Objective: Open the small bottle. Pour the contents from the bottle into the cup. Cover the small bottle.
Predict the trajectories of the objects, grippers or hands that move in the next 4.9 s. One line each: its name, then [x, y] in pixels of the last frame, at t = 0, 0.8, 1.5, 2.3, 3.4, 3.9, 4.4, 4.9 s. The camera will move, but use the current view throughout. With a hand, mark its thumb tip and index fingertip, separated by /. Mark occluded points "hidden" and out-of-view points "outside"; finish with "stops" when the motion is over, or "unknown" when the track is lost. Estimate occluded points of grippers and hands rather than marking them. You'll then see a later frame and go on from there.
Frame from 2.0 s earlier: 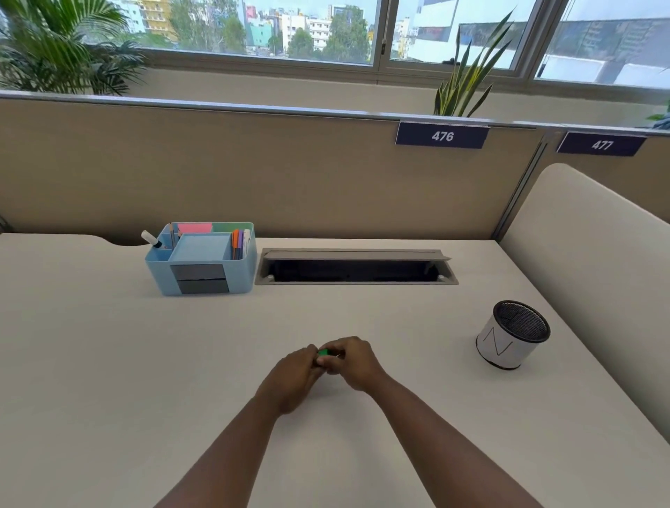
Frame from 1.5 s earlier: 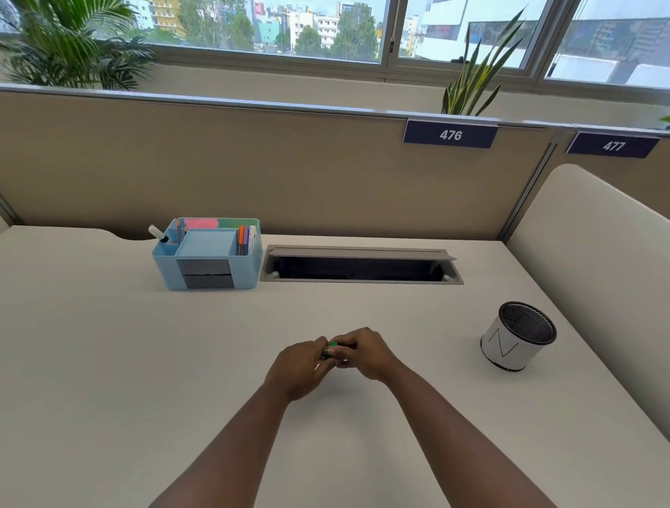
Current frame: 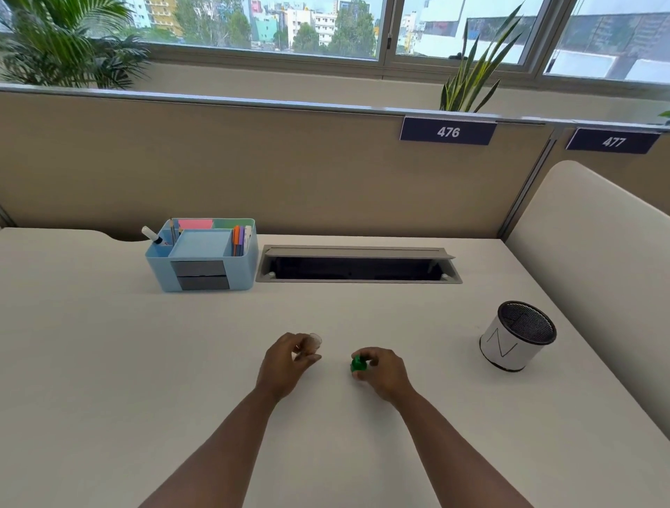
small clear bottle: [311, 344] [394, 322] [543, 317] [545, 328] [354, 300] [313, 312] [327, 318] [332, 324]
green bottle cap: [358, 364] [361, 369] [361, 369] [361, 369] [361, 369] [353, 369] [353, 300] [349, 301]
left hand: [317, 355]/[312, 339] [401, 323]/[396, 307] [420, 391]/[406, 352] [413, 386]/[407, 351] [361, 300]/[361, 298] [321, 310]/[318, 306] [330, 323]/[328, 313] [337, 324]/[337, 317]
right hand: [353, 377]/[351, 359] [397, 338]/[390, 328] [539, 328]/[552, 329] [556, 339]/[566, 323] [375, 319]/[368, 318] [363, 367]/[351, 365] [351, 303]/[348, 289] [348, 299]/[353, 296]

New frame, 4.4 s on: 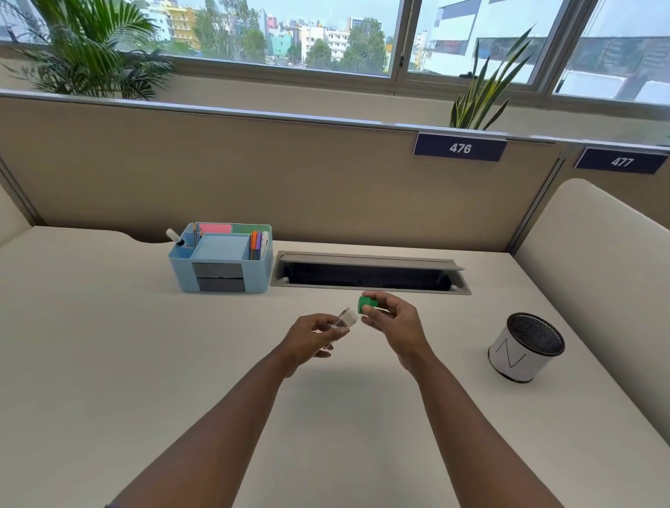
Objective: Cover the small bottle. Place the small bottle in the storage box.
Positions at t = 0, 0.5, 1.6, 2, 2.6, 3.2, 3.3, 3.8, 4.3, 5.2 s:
small clear bottle: [341, 322] [346, 327] [349, 327] [350, 331] [364, 325] [358, 330] [348, 327] [295, 296] [224, 259] hidden
green bottle cap: [367, 305] [365, 305] [365, 321] [366, 331] [376, 319] [372, 323] [364, 318] [313, 287] [241, 252] [185, 251]
left hand: [345, 326]/[342, 317] [352, 328]/[351, 321] [357, 329]/[361, 341] [360, 336]/[362, 339] [373, 328]/[377, 332] [370, 332]/[372, 335] [351, 326]/[343, 313] [200, 307]/[183, 275] [172, 283]/[167, 250] [176, 292]/[176, 264]
right hand: [365, 308]/[362, 295] [364, 304]/[368, 301] [366, 331]/[359, 314] [363, 321]/[363, 326] [384, 324]/[375, 310] [377, 332]/[367, 313] [369, 326]/[362, 308] [313, 296]/[315, 278] [237, 258]/[244, 243] [180, 252]/[182, 244]

